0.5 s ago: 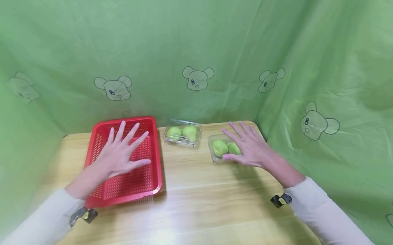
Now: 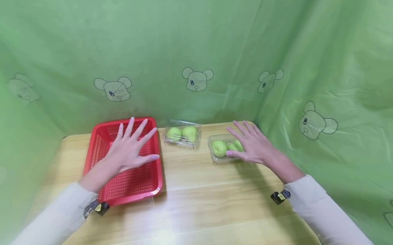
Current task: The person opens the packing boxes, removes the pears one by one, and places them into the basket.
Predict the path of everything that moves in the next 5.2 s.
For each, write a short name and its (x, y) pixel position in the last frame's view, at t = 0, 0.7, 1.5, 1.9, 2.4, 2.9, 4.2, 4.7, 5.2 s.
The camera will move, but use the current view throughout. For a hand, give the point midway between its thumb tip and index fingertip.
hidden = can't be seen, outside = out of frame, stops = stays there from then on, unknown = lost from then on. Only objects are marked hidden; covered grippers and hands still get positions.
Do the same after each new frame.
left hand: (168, 142) (180, 141) (200, 137) unknown
right hand: (237, 139) (241, 137) (245, 138) (247, 137) (249, 137) (253, 137) (257, 140) stops

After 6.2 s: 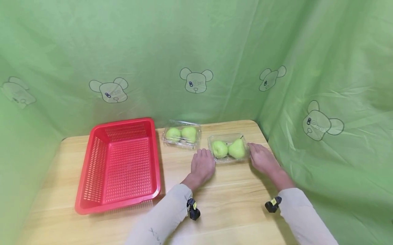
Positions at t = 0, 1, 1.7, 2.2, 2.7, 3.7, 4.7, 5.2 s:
clear plastic clamshell box with two green pears: (228, 148) (223, 154) (219, 159) (216, 161) (212, 162) (208, 164) stops
left hand: (219, 157) (214, 164) (210, 168) (207, 171) (201, 172) stops
right hand: (259, 147) (253, 152) (250, 155) (246, 157) (242, 159) stops

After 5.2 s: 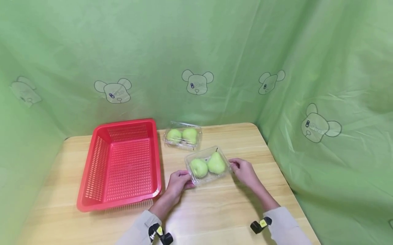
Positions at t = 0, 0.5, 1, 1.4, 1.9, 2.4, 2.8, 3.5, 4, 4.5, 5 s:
right hand: (240, 161) (239, 164) (237, 164) (236, 165) (232, 167) (228, 170) (226, 172) (223, 175) stops

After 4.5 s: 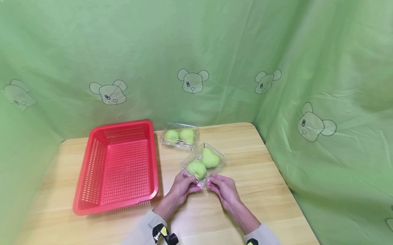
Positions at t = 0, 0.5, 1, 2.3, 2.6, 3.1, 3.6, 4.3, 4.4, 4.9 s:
right hand: (219, 177) (220, 177) (220, 179) (232, 166) (232, 167) (230, 171) (228, 178) (219, 185) (218, 186) (216, 188)

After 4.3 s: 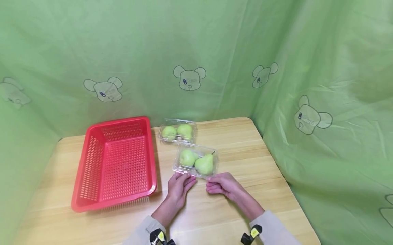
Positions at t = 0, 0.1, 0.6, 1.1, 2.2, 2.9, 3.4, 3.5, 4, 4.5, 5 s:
right hand: (217, 180) (216, 181) (214, 183) (217, 181) (225, 170) (223, 172) (220, 175) stops

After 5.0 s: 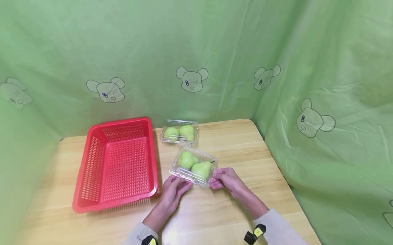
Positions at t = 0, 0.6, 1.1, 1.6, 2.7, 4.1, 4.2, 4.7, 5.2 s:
clear plastic clamshell box with two green pears: (195, 166) (196, 166) (198, 167) (200, 167) (202, 167) (208, 168) stops
right hand: (221, 175) (223, 174) (227, 173) (229, 172) (232, 168) (244, 152) (245, 151) stops

